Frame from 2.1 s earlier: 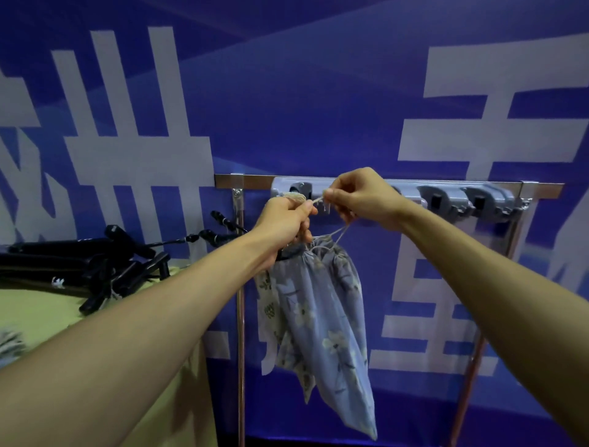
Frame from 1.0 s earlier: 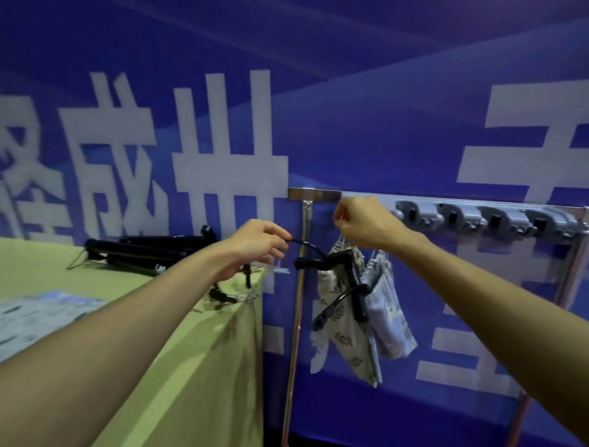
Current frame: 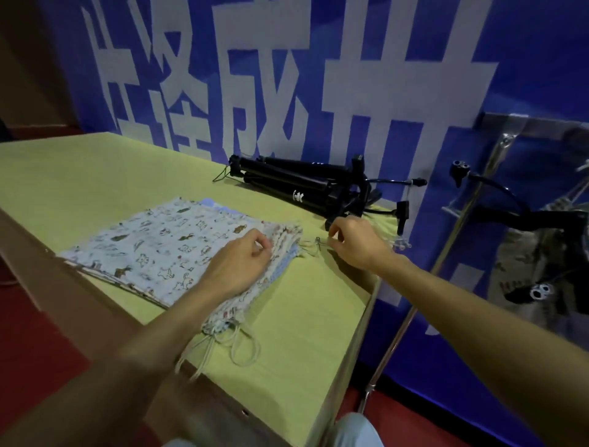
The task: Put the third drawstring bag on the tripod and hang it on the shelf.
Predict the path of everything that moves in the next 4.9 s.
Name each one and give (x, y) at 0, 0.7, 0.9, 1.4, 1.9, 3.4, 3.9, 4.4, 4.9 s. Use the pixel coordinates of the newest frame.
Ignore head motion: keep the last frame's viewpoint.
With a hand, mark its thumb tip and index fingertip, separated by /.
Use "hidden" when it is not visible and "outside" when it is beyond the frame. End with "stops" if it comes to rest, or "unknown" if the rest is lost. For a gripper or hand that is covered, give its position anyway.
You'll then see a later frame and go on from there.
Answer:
white cat-print drawstring bag: (175, 251) (170, 249) (170, 247) (210, 244) (321, 237) (434, 362) (354, 312) (348, 309) (347, 298)
small metal inflation needle: (318, 245) (305, 224) (281, 215) (263, 197) hidden hidden hidden hidden hidden
left hand: (271, 245)/(272, 247) (262, 244)/(257, 252) (247, 234)/(248, 243) (210, 163)/(227, 185) (333, 8)/(359, 46) (438, 219)/(414, 233) (311, 215)/(314, 230) (300, 222)/(304, 235) (302, 222)/(302, 236)
right hand: (329, 238)/(329, 233) (308, 223)/(308, 228) (278, 210)/(279, 222) (268, 215)/(270, 220) (386, 135)/(387, 154) (516, 224)/(511, 201) (371, 179)/(357, 182) (307, 190)/(309, 175) (300, 186)/(312, 172)

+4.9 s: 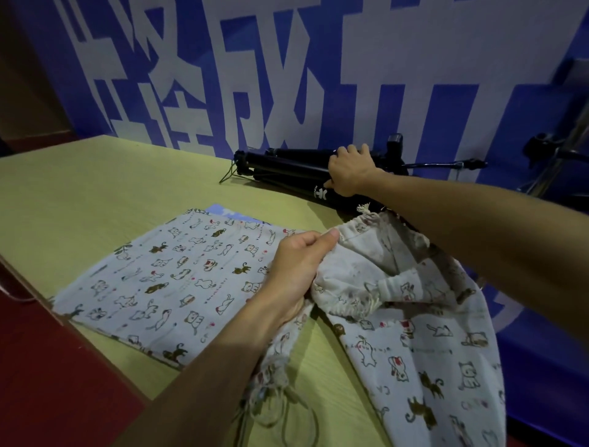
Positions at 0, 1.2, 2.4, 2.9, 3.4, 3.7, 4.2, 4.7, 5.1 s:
white cat-print drawstring bag: (414, 336) (414, 333) (410, 337) (427, 330) (523, 355) (554, 378) (540, 411) (585, 415) outside
black hand pump with hose: (313, 173) (313, 126) (297, 104) outside hidden hidden outside outside outside
left hand: (337, 233)/(340, 250) (337, 230)/(339, 251) (345, 223)/(342, 254) (373, 181)/(387, 198) (527, 90)/(524, 125) (583, 95)/outside outside outside outside
right hand: (324, 181)/(335, 161) (330, 142)/(340, 148) (325, 147)/(321, 119) (440, 0)/outside outside outside outside outside outside

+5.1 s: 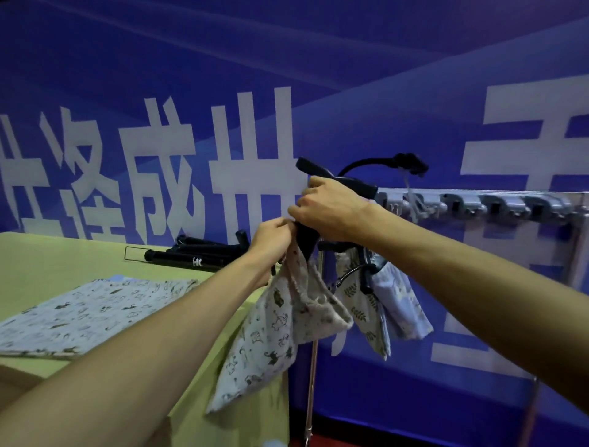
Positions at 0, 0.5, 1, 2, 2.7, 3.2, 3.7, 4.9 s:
white cat-print drawstring bag: (276, 327) (312, 356) (315, 347) (277, 325) (304, 342) (325, 350) (325, 347) (313, 324)
black hand pump with hose: (308, 235) (305, 246) (269, 242) (270, 252) (273, 257) (279, 250) (269, 252) (282, 251)
left hand: (293, 224)/(304, 235) (319, 250)/(309, 248) (284, 246)/(275, 247) (286, 253)/(269, 262) (291, 253)/(278, 259) (296, 252)/(289, 261) (286, 252)/(279, 259) (293, 264)/(285, 273)
right hand: (306, 218)/(302, 214) (322, 238)/(299, 233) (282, 263)/(292, 264) (308, 246)/(327, 248) (312, 261)/(303, 261) (272, 307)/(295, 297) (273, 300)/(293, 302) (322, 239)/(325, 240)

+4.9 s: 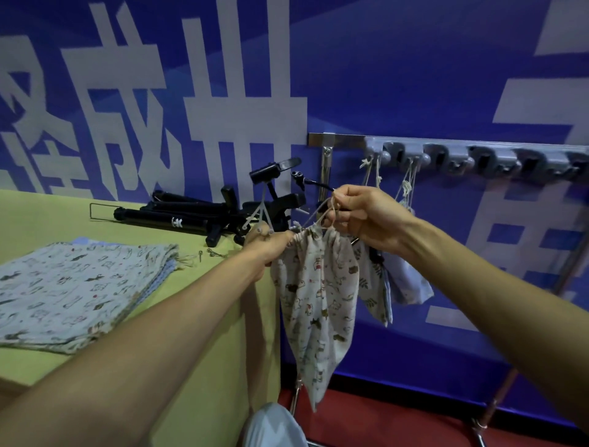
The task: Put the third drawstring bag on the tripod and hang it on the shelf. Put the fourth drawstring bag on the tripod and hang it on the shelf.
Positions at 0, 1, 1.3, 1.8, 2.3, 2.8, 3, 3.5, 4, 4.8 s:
white cat-print drawstring bag: (318, 300) (359, 315) (377, 334) (438, 365) (470, 337) (456, 285) (459, 272) (437, 273) (450, 264) (423, 278)
black hand pump with hose: (281, 214) (323, 229) (321, 236) (351, 242) (380, 247) (437, 252) (431, 231) (408, 237) (446, 237) (436, 227)
left hand: (292, 228)/(283, 239) (281, 249)/(289, 256) (330, 165)/(330, 144) (402, 255)/(390, 250) (470, 227)/(449, 234) (486, 190)/(484, 206) (473, 169)/(477, 184) (450, 186)/(450, 196) (407, 187)/(415, 180) (118, 265)/(135, 265)
right hand: (331, 200)/(337, 202) (337, 182)/(340, 192) (341, 184)/(350, 196) (377, 165)/(418, 175) (473, 181)/(473, 195) (502, 168)/(496, 162) (487, 156)/(492, 152) (467, 168)/(466, 165) (450, 153)/(435, 151) (200, 264)/(204, 264)

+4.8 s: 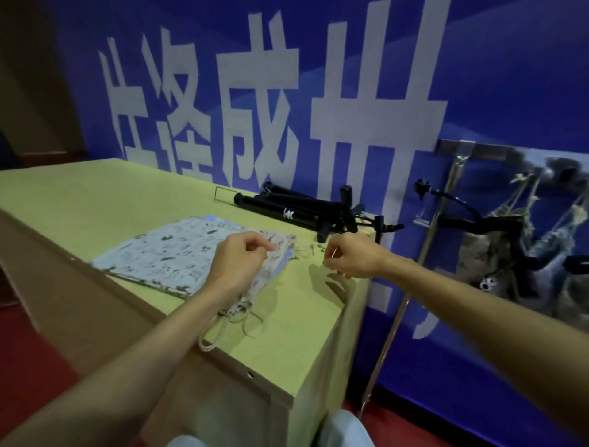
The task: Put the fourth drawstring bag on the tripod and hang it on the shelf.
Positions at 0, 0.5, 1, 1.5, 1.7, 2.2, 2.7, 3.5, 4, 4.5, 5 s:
white cat-print drawstring bag: (184, 255) (184, 255) (196, 257) (202, 259) (192, 252) (304, 192) outside (362, 328) (345, 295) (333, 283) (339, 282)
black hand pump with hose: (304, 205) (304, 205) (304, 205) (304, 205) (304, 205) (304, 205) (304, 205) (304, 205) (304, 205) (304, 204) (317, 144)
small metal inflation needle: hidden hidden hidden (268, 244) (259, 234) (361, 84) hidden hidden hidden hidden hidden
left hand: (260, 247)/(273, 249) (279, 267)/(260, 267) (248, 251)/(249, 267) (234, 245)/(245, 252) (216, 217)/(227, 229) (293, 89)/(317, 90) (494, 155)/(505, 168) (345, 235)/(331, 252) (308, 236)/(312, 244) (299, 232)/(305, 239) (305, 221)/(311, 228)
right hand: (324, 259)/(325, 260) (313, 244)/(315, 249) (312, 248)/(316, 242) (273, 247)/(270, 257) (264, 234)/(262, 244) (369, 82)/(375, 95) outside (394, 210)/(396, 219) (312, 211)/(307, 201) (303, 207)/(316, 200) (320, 149)/(333, 143)

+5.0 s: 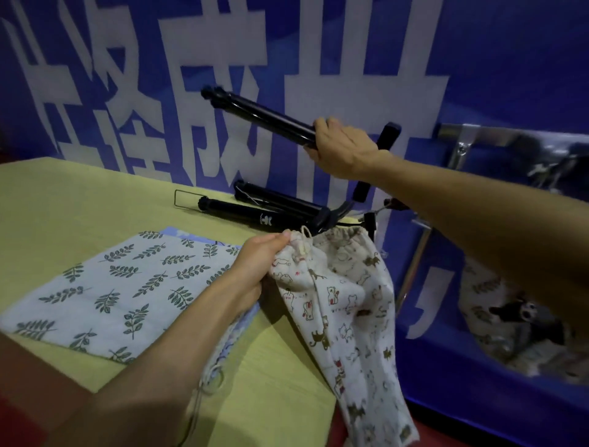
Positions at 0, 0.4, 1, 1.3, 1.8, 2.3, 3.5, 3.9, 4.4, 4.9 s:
white cat-print drawstring bag: (345, 318) (428, 305) (458, 335) (448, 347) (522, 376) (534, 410) (402, 420) (398, 408) (407, 426) (431, 431)
black hand pump with hose: (299, 134) (472, 42) outside outside outside (580, 254) (307, 271) (336, 281) (334, 281) (402, 287)
left hand: (292, 235)/(300, 243) (398, 173)/(410, 196) (458, 189)/(489, 195) (499, 193)/(494, 204) (583, 214)/(580, 237) outside (338, 279)/(332, 278) (367, 297)/(349, 275) (365, 294)/(352, 280) (423, 295)/(431, 313)
right hand: (304, 140)/(318, 132) (487, 119)/(499, 93) outside outside outside (575, 233)/(545, 204) (368, 311)/(372, 317) (394, 278)/(380, 279) (372, 353)/(372, 342) (463, 243)/(470, 245)

